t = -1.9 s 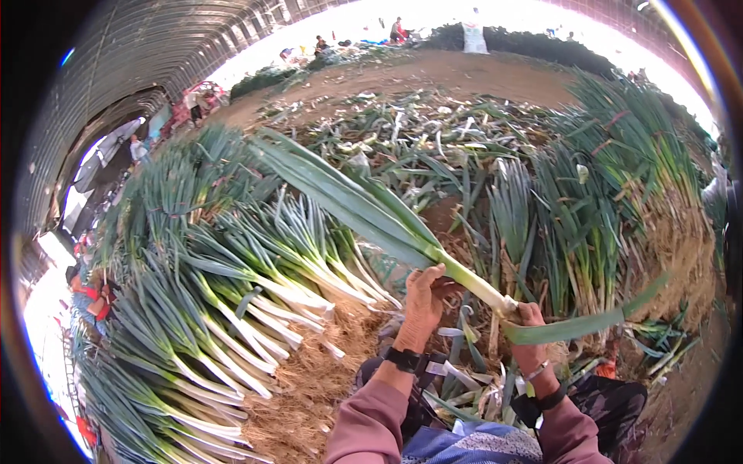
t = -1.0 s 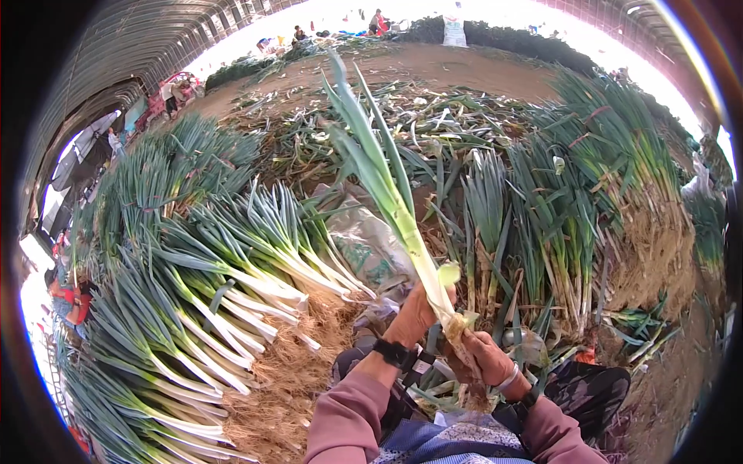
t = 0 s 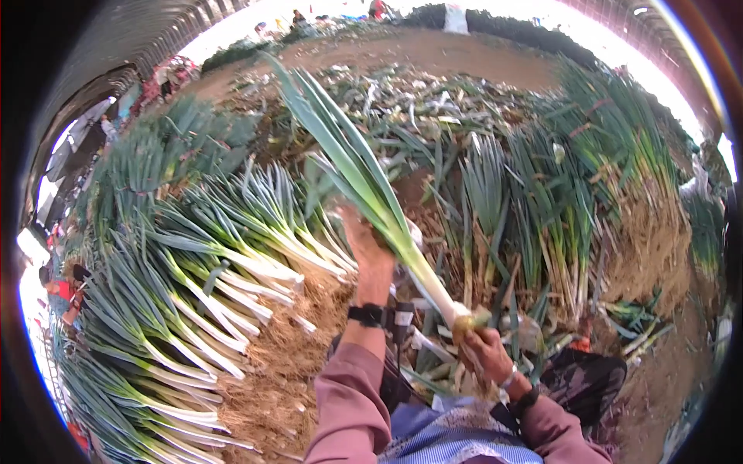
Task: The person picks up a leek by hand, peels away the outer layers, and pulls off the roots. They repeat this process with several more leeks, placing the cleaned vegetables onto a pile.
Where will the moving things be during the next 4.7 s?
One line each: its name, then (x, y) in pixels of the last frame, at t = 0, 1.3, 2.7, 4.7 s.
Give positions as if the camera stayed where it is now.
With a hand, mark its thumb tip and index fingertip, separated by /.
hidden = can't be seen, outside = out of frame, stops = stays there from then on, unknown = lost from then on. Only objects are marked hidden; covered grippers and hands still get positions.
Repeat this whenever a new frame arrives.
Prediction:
leek with long white stalk: (397, 235) (411, 240) (378, 220) (391, 227)
left hand: (352, 205)/(384, 203) (402, 201)/(406, 214) (380, 202)/(355, 200) (407, 227)/(405, 230)
right hand: (466, 333)/(457, 343) (512, 379)/(506, 374) (446, 317)/(449, 311) (458, 340)/(457, 341)

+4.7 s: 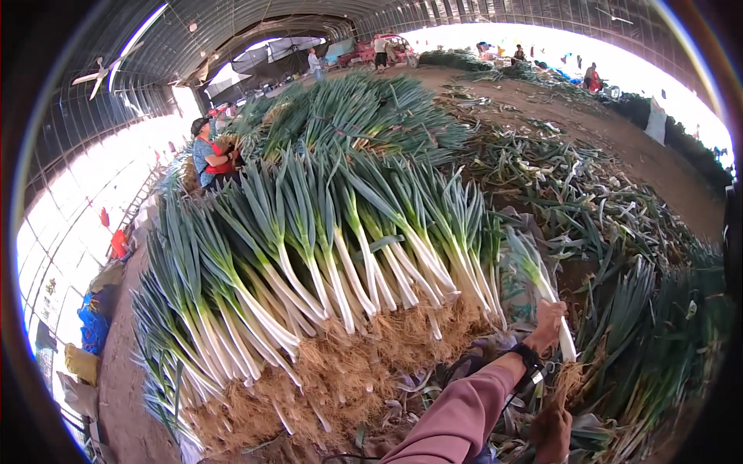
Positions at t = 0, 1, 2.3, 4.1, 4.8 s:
leek with long white stalk: (548, 296) (284, 261) hidden hidden hidden
leek with yellowed outer leaves: hidden hidden (575, 360) (590, 342) (596, 358)
left hand: (560, 303)/(555, 305) (296, 263)/(280, 257) (581, 347)/(577, 351) (588, 332)/(591, 323) (588, 341)/(589, 338)
right hand: (548, 413)/(545, 415) (560, 451)/(559, 447) (551, 397)/(557, 398) (583, 435)/(592, 433) (548, 437)/(547, 431)

